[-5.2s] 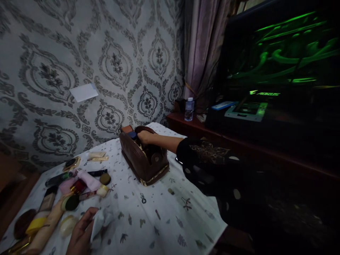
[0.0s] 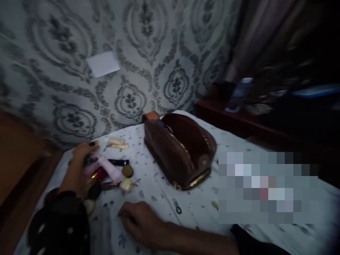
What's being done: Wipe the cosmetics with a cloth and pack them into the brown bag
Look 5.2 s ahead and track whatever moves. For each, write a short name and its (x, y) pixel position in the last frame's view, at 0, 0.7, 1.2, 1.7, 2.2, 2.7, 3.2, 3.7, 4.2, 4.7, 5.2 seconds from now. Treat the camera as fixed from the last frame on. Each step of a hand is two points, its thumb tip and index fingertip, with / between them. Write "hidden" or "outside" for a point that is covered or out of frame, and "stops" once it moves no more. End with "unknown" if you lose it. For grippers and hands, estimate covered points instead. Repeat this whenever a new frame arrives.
gold square compact with black round center: (93, 145) (91, 140) (104, 162) (116, 212) (126, 221) (127, 221) (128, 221) (131, 224) (139, 223) (133, 225) (127, 221)
white wiping cloth: hidden hidden hidden hidden (104, 248) (111, 216) (121, 203) (128, 202) (138, 226) (132, 215) (114, 217)
left hand: (101, 145)/(90, 150) (94, 137)/(95, 139) (108, 172)/(107, 158) (120, 230)/(119, 198) outside/(108, 224) (106, 224)/(112, 213) (111, 218)/(123, 203) (120, 212)/(133, 198) (129, 233)/(146, 224) (122, 225)/(138, 212) (109, 225)/(120, 209)
right hand: (123, 223)/(116, 219) (123, 221)/(115, 223) (125, 197)/(122, 195) (127, 187)/(125, 189) (133, 243)/(125, 200) (137, 237)/(128, 190) (137, 237)/(128, 188) (136, 240)/(128, 185) (135, 243)/(129, 185) (136, 241)/(128, 187) (137, 235)/(125, 193)

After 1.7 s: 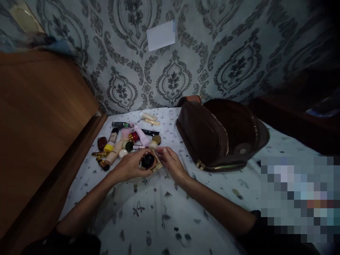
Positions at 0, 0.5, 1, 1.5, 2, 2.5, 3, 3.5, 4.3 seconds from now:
gold square compact with black round center: (149, 161) (155, 173) (157, 173) (161, 174) (165, 176) (170, 179) (165, 178) (160, 174) (161, 179)
white wiping cloth: hidden (139, 177) (144, 163) (152, 159) (158, 160) (164, 176) (161, 168) (147, 164) (145, 159)
left hand: (151, 171)/(153, 154) (139, 185)/(143, 166) (141, 166)/(146, 161) (144, 164)/(154, 159) (151, 163)/(162, 159) (157, 176)/(170, 177) (152, 170)/(165, 168) (143, 167)/(152, 161) (149, 157)/(145, 159)
right hand: (162, 148)/(157, 151) (158, 183)/(156, 157) (160, 183)/(160, 152) (161, 182)/(160, 150) (160, 182)/(162, 147) (159, 184)/(163, 147) (160, 183)/(161, 149) (160, 181)/(158, 153) (156, 188)/(153, 162)

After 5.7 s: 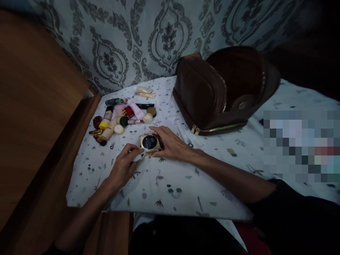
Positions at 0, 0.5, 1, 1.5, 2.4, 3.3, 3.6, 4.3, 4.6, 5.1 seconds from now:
white wiping cloth: (139, 155) (152, 153) (148, 151) (147, 148) (139, 144) (141, 135) (138, 151) (140, 157) (137, 148) (132, 137)
left hand: (136, 157)/(145, 151) (146, 154)/(158, 150) (140, 154)/(152, 148) (142, 150)/(154, 145) (137, 145)/(145, 140) (141, 136)/(147, 135) (136, 155)/(144, 146) (136, 161)/(145, 149) (136, 150)/(141, 140) (133, 137)/(137, 126)
right hand: (152, 155)/(147, 128) (154, 151)/(147, 127) (151, 156)/(148, 126) (155, 154)/(150, 124) (156, 153)/(151, 123) (155, 153)/(153, 119) (153, 154)/(150, 126) (153, 154)/(148, 140) (150, 150)/(148, 137) (157, 141)/(151, 132)

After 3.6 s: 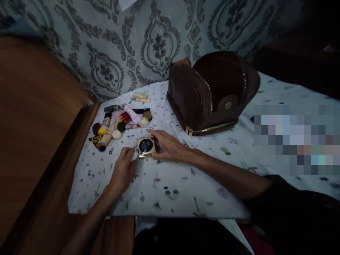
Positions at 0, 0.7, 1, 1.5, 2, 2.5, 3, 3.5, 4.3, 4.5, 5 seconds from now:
white wiping cloth: (135, 154) (137, 160) (133, 152) (129, 141) (131, 140) (128, 142) (124, 142) (130, 144) (132, 147) stops
left hand: (133, 159)/(140, 150) (133, 165)/(141, 152) (132, 154)/(136, 143) (129, 141)/(132, 131) (132, 140)/(134, 136) (132, 141)/(134, 141) (128, 141)/(130, 140) (129, 144)/(133, 137) (133, 147)/(137, 139) (133, 147)/(136, 139) (132, 146)/(135, 137)
right hand: (150, 156)/(145, 130) (150, 157)/(144, 143) (145, 153)/(143, 140) (153, 144)/(147, 136) (152, 143)/(147, 136) (149, 145)/(148, 136) (152, 146)/(152, 145) (152, 147)/(148, 142) (153, 146)/(148, 140) (153, 145)/(147, 140) (148, 148)/(146, 143)

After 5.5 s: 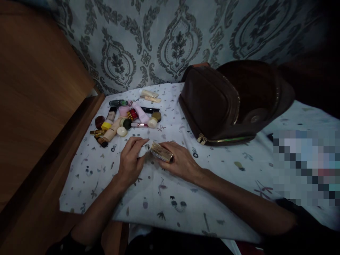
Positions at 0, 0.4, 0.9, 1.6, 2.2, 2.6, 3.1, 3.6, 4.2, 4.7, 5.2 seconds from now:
gold square compact with black round center: (161, 152) (163, 154) (164, 151) (162, 149) (167, 152) (162, 144) (165, 148) (158, 145) (162, 145) (160, 154) (159, 145)
white wiping cloth: (144, 150) (152, 154) (154, 156) (150, 151) (162, 155) (143, 148) (152, 151) (166, 161) (148, 146) (155, 150) (146, 148)
left hand: (143, 149)/(150, 140) (148, 155)/(156, 145) (150, 156)/(160, 145) (144, 152)/(153, 140) (152, 156)/(167, 145) (143, 148)/(150, 138) (143, 153)/(154, 141) (156, 161)/(173, 152) (142, 150)/(153, 138) (148, 151)/(159, 139) (142, 151)/(150, 144)
right hand: (158, 159)/(156, 150) (161, 157)/(154, 146) (163, 153)/(155, 147) (160, 153)/(160, 130) (163, 156)/(159, 148) (163, 149)/(161, 145) (161, 150)/(160, 145) (169, 151)/(157, 144) (161, 151)/(158, 143) (159, 155)/(156, 135) (160, 148)/(160, 132)

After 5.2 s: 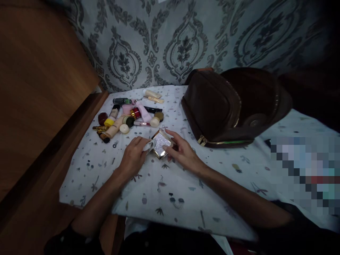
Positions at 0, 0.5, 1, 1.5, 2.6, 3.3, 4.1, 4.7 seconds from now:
gold square compact with black round center: (161, 143) (161, 147) (161, 145) (161, 150) (163, 143) (167, 150) (164, 151) (181, 139)
white wiping cloth: (148, 146) (155, 144) (155, 154) (154, 149) (169, 155) (147, 151) (153, 154) (180, 155)
left hand: (144, 148)/(152, 142) (154, 145)/(160, 138) (148, 156)/(161, 150) (147, 152)/(159, 145) (169, 165)/(176, 161) (148, 150)/(153, 140) (146, 156)/(161, 144) (173, 158)/(187, 140)
right hand: (162, 146)/(163, 131) (166, 142)/(159, 133) (169, 138)/(159, 134) (165, 138)/(159, 135) (167, 137)/(170, 143) (166, 143)/(160, 141) (160, 152)/(162, 149) (178, 128)/(169, 134)

